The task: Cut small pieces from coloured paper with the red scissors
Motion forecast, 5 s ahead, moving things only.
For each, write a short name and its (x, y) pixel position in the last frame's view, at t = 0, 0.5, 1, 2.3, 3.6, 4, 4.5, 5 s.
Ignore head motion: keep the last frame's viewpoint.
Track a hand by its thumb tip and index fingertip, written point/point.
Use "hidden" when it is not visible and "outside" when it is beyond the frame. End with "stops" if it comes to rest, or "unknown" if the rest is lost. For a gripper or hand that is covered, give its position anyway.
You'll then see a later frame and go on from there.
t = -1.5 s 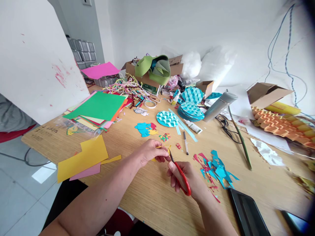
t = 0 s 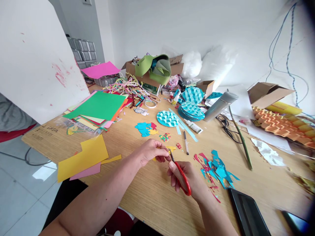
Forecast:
red scissors: (181, 172) (180, 172) (180, 172) (180, 172) (181, 171) (182, 173) (186, 173) (220, 158)
small yellow paper piece: (169, 150) (169, 150) (169, 151) (166, 149) (164, 149) (161, 145) (163, 144) hidden
yellow paper offcut strip: hidden hidden hidden hidden (172, 153) (170, 151) (172, 148) (219, 137)
left hand: (172, 154)/(168, 155) (171, 154)/(168, 156) (172, 155)/(169, 157) (165, 145)/(167, 149) (164, 146)/(165, 143) (160, 142)/(161, 134) (163, 144)/(160, 144) (161, 148)/(166, 145)
right hand: (164, 163)/(169, 177) (165, 164)/(169, 178) (164, 163)/(168, 176) (165, 163)/(170, 179) (172, 156)/(170, 176) (174, 157)/(171, 180) (183, 154)/(175, 178) (222, 139)/(208, 154)

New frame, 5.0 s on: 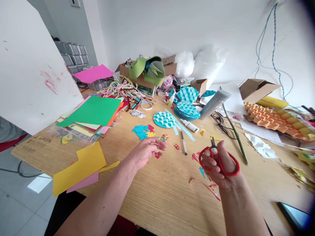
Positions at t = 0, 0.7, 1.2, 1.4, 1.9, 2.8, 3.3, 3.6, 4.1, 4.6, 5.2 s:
red scissors: (217, 158) (187, 154) (168, 165) (170, 166) (168, 166) (170, 167) stops
small yellow paper piece: hidden hidden (161, 142) (162, 144) (163, 147) stops
yellow paper offcut strip: (215, 138) (198, 148) (172, 153) stops
left hand: (159, 152)/(164, 148) (163, 149)/(167, 148) (162, 144)/(161, 144) (163, 144)/(161, 148) (164, 148)/(162, 149) stops
right hand: (218, 138)/(206, 155) (188, 135)/(177, 153) (162, 150)/(158, 168) (160, 152)/(158, 168) (156, 154)/(160, 169) (159, 154)/(159, 169) (158, 154)/(159, 169) (159, 154)/(158, 169) (158, 154)/(160, 170) stops

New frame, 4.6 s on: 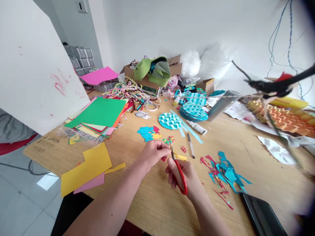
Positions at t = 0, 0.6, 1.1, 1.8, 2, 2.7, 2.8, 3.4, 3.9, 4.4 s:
red scissors: (179, 170) (179, 170) (179, 170) (180, 171) (179, 171) (179, 170) (179, 170) (178, 170) (193, 158) (179, 162)
right hand: (165, 159)/(167, 174) (165, 158)/(167, 174) (166, 157)/(167, 174) (166, 159)/(166, 173) (166, 158)/(166, 173) (165, 158)/(166, 172) (165, 158)/(167, 172) (165, 159)/(168, 174) (182, 150)/(182, 159) (179, 160)/(179, 164)

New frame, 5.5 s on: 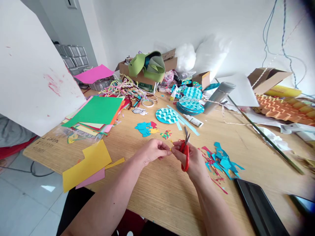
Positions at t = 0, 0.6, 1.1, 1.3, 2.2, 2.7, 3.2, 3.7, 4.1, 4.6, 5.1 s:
red scissors: (186, 151) (183, 154) (177, 161) stops
small yellow paper piece: (170, 150) (167, 144) stops
left hand: (174, 153)/(170, 152) (169, 145)/(166, 146) stops
right hand: (170, 150)/(173, 146) (169, 146)/(169, 154) (164, 156)/(166, 165) (165, 156)/(167, 167) (164, 160)/(173, 171) (163, 159)/(172, 170) (164, 158)/(172, 170) (164, 158)/(171, 168) (163, 159)/(172, 169) stops

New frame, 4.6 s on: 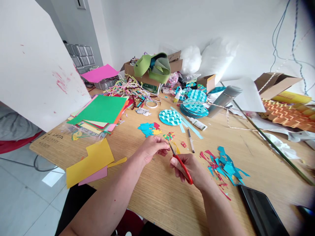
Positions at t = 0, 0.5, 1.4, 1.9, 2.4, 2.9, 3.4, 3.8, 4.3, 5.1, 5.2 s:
red scissors: (182, 165) (181, 164) (181, 164) (194, 153) (186, 156) (191, 151) (198, 157) (187, 159) (183, 164) (180, 164) (180, 164)
yellow paper offcut strip: (177, 149) (177, 149) (177, 149) (177, 149) (177, 149) (180, 148) (186, 152) (181, 146) (170, 134) (173, 134) (173, 134)
left hand: (172, 146)/(168, 147) (172, 146)/(169, 146) (170, 145)/(169, 146) (165, 143)/(166, 143) (166, 146)/(168, 145) (168, 145)/(170, 145) (176, 143)/(174, 131) (182, 146)/(177, 150) (169, 138)/(168, 138) (171, 140)/(172, 143) (172, 140)/(172, 143)
right hand: (167, 161)/(176, 172) (167, 161)/(177, 171) (167, 160)/(176, 170) (183, 144)/(181, 155) (185, 153)/(183, 152) (182, 148)/(182, 146) (180, 152)/(181, 146) (185, 155)/(178, 151) (168, 155)/(174, 165) (166, 154)/(170, 166) (167, 153)/(170, 167)

